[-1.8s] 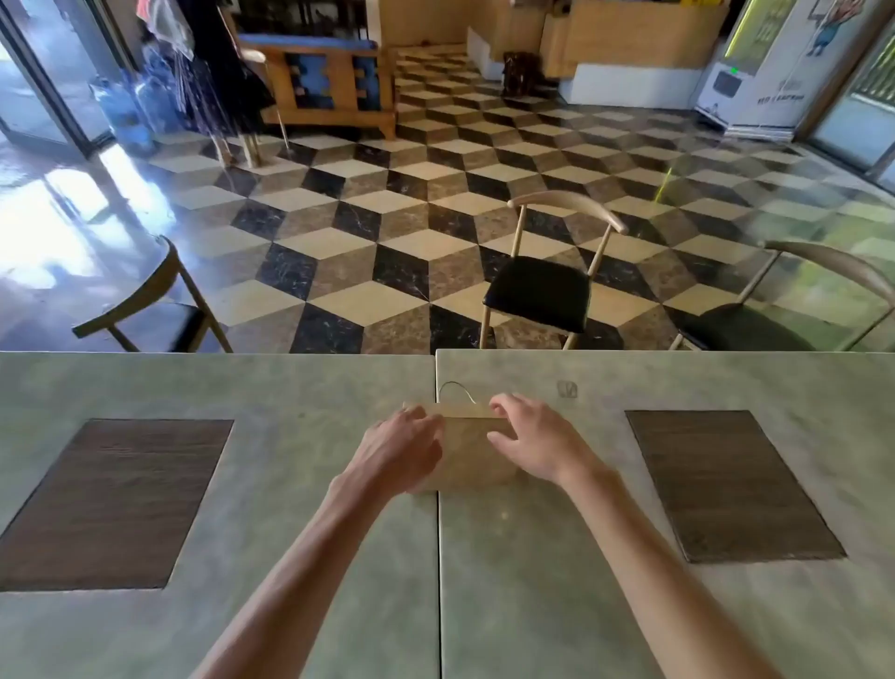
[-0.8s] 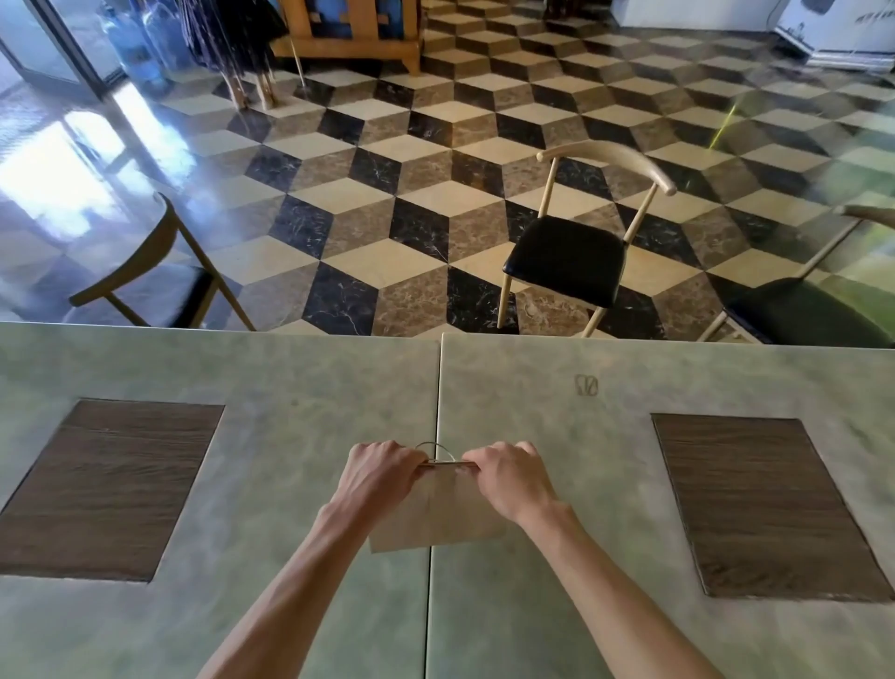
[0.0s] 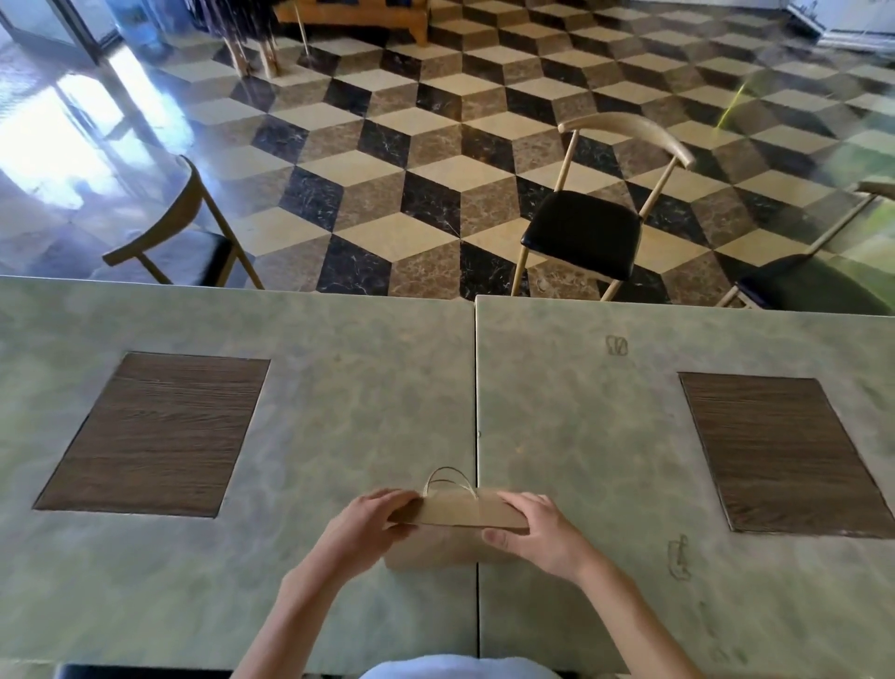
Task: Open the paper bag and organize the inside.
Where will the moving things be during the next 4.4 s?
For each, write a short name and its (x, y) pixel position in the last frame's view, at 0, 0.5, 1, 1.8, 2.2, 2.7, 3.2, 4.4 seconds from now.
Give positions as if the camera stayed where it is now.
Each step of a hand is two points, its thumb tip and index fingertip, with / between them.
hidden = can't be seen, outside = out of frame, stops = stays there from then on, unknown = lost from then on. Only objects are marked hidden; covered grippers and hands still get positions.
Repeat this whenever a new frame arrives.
brown paper bag with handles: (450, 529) (457, 518) (447, 519) (450, 522) (453, 506) (459, 500) (460, 487) (447, 498)
left hand: (416, 526)/(417, 490) (409, 518)/(396, 471) (404, 467)/(410, 487) (406, 482)/(402, 498) (418, 488)/(396, 502) (388, 482)/(383, 493) (367, 471)/(363, 486) (369, 500)/(346, 516)
right hand: (480, 533)/(490, 489) (511, 504)/(517, 496) (501, 527)/(513, 526) (502, 504)/(509, 518) (506, 504)/(514, 517) (526, 494)/(535, 507) (551, 484)/(565, 502) (543, 501)/(544, 507)

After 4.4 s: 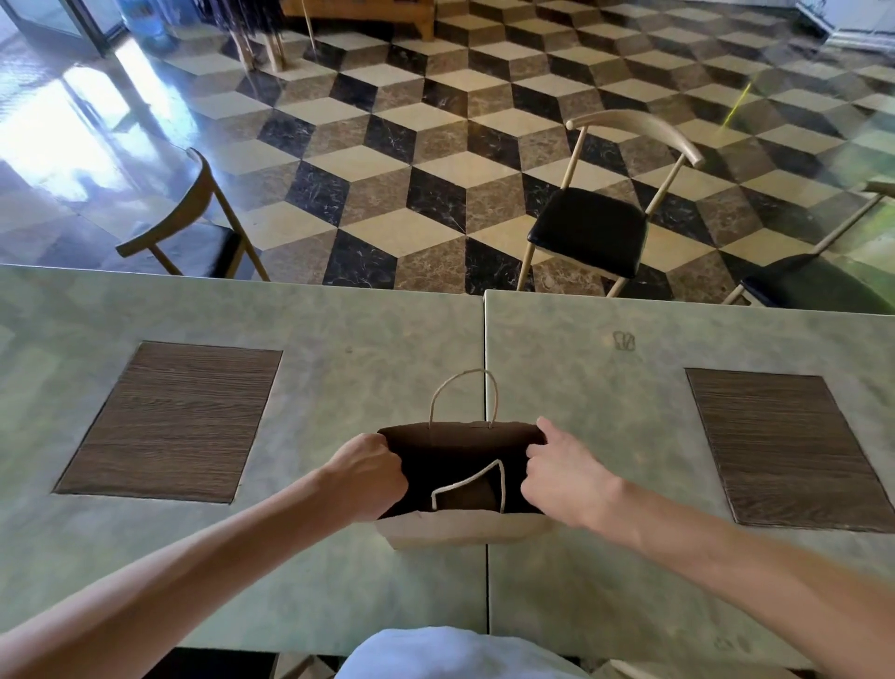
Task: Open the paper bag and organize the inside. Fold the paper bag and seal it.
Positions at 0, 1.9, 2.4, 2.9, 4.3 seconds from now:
brown paper bag with handles: (463, 484) (470, 482) (468, 476) (465, 469) (463, 434)
right hand: (557, 488)/(557, 494) (496, 478)/(493, 473) unknown

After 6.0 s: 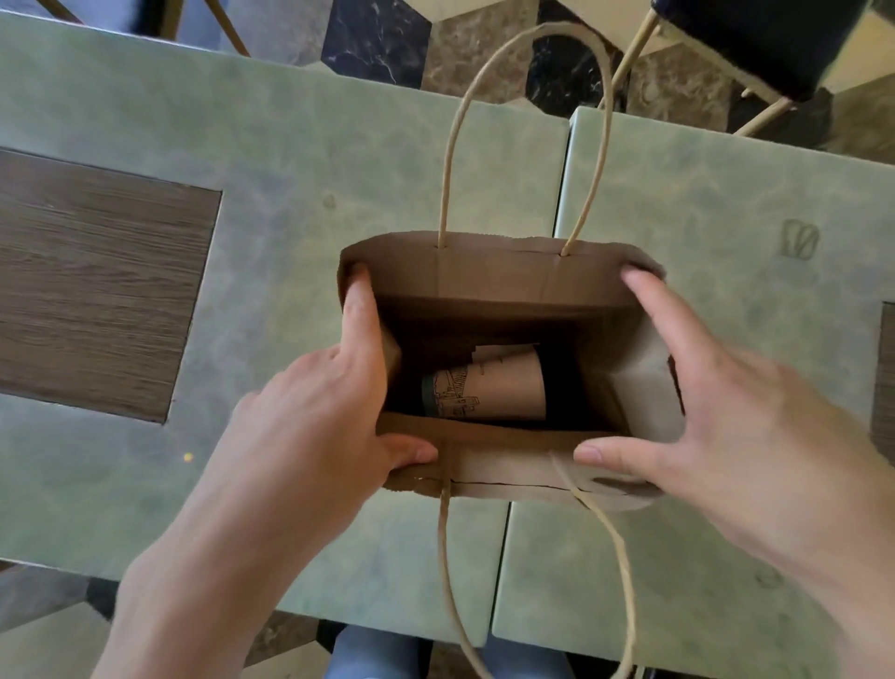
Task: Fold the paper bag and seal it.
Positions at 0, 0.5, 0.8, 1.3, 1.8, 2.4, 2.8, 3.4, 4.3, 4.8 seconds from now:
brown paper bag with handles: (506, 367) (490, 362) (488, 367) (509, 367) (511, 360) (511, 350) (520, 355) (511, 355) (514, 381) (507, 386)
paper cup with dark lid: (485, 389) (485, 389) (486, 386) (488, 380) (511, 362) (503, 361) (485, 374) (485, 374) hidden hidden
left hand: (439, 434)/(354, 246) (436, 433)/(356, 256) (433, 440)/(356, 263) (426, 428)/(354, 254) (426, 426)/(362, 256) (440, 421)/(365, 246) (437, 426)/(368, 248) (413, 404)/(351, 257) (408, 489)/(383, 269) (403, 443)/(414, 381)
right hand: (556, 458)/(629, 241) (491, 413)/(445, 374) (480, 396)/(469, 381) (444, 420)/(467, 352) (466, 341)/(501, 347) (493, 325)/(502, 363) (544, 337)/(557, 336) (653, 379)/(658, 305) (640, 426)/(679, 304) (597, 492)/(627, 371)

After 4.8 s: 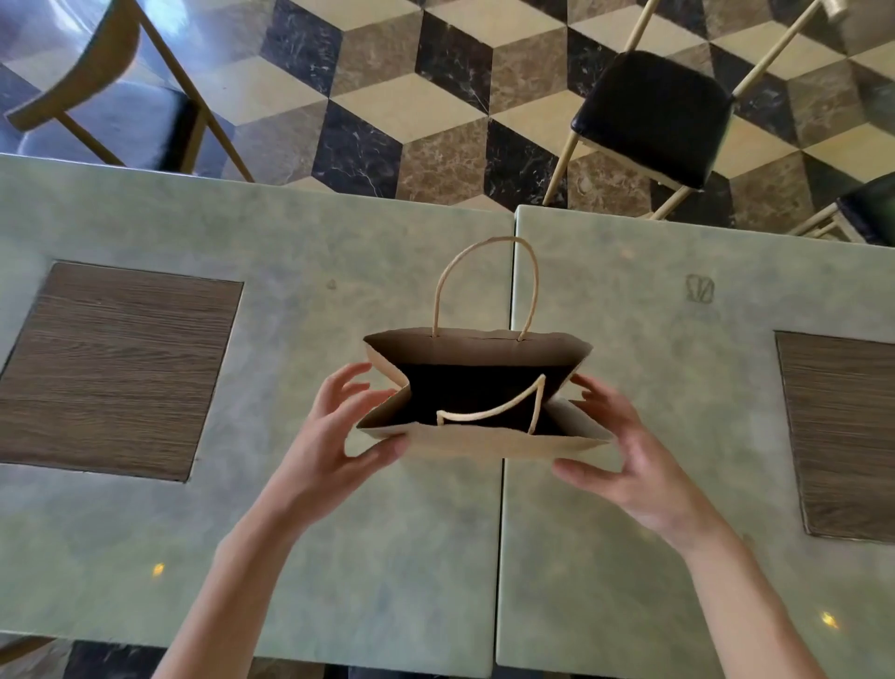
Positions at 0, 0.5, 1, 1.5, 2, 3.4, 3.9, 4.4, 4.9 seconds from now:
brown paper bag with handles: (478, 398) (477, 413) (472, 424) (465, 414) (466, 410) (468, 419) (471, 422) (470, 431) (459, 428)
left hand: (407, 446)/(412, 400) (399, 397)/(375, 401) (465, 453)/(444, 388) (466, 422)/(452, 357) (454, 373)/(445, 378) (413, 370)/(402, 403) (381, 364)/(376, 411) (412, 384)/(412, 415) (380, 372)/(358, 421)
right hand: (551, 470)/(561, 381) (551, 411)/(561, 399) (482, 456)/(500, 394) (481, 425)/(482, 368) (477, 379)/(480, 392) (518, 374)/(556, 388) (572, 377)/(557, 382) (543, 399)/(551, 411) (523, 399)/(534, 401)

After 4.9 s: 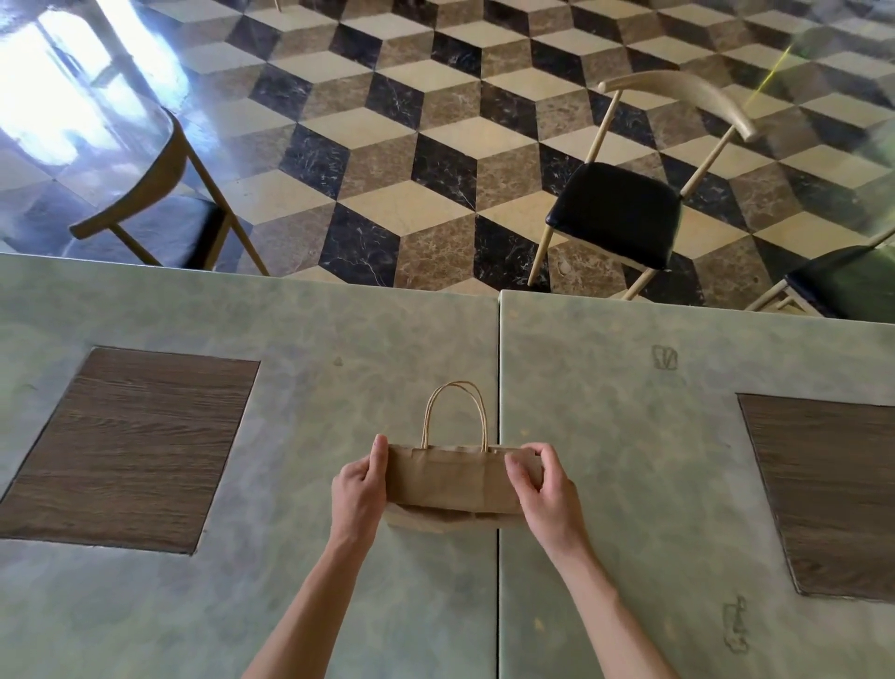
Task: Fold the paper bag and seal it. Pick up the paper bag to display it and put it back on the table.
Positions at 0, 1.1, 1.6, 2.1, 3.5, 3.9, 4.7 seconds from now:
brown paper bag with handles: (453, 487) (459, 486) (454, 490) (455, 489) (482, 283) outside hidden
left hand: (383, 437)/(363, 482) (433, 462)/(449, 434) (444, 469)/(445, 432) (412, 455)/(385, 468) (291, 98)/(339, 159) unknown
right hand: (509, 458)/(519, 461) (494, 473)/(473, 440) (465, 475)/(464, 442) (492, 468)/(529, 482) (683, 133)/(629, 227) unknown

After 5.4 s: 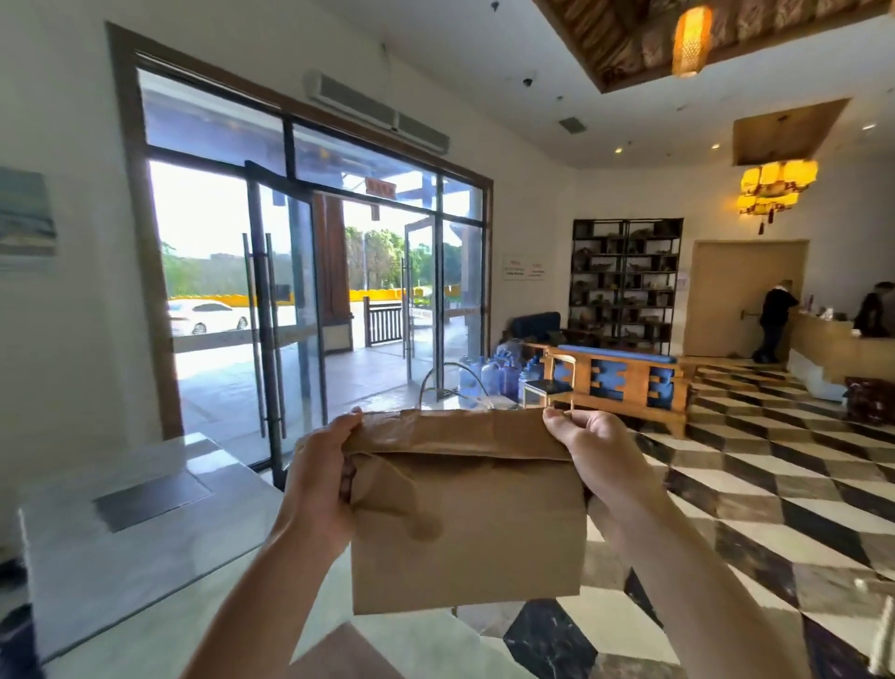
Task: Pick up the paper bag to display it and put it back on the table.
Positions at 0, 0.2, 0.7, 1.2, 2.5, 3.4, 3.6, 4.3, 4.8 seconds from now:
brown paper bag with handles: (466, 507) (336, 526) outside hidden outside outside outside outside (20, 387)
left hand: (362, 412)/(366, 431) (207, 425)/(217, 443) outside unknown
right hand: (546, 410)/(526, 430) (427, 408)/(407, 435) outside outside outside outside outside outside (62, 358)/(62, 364)

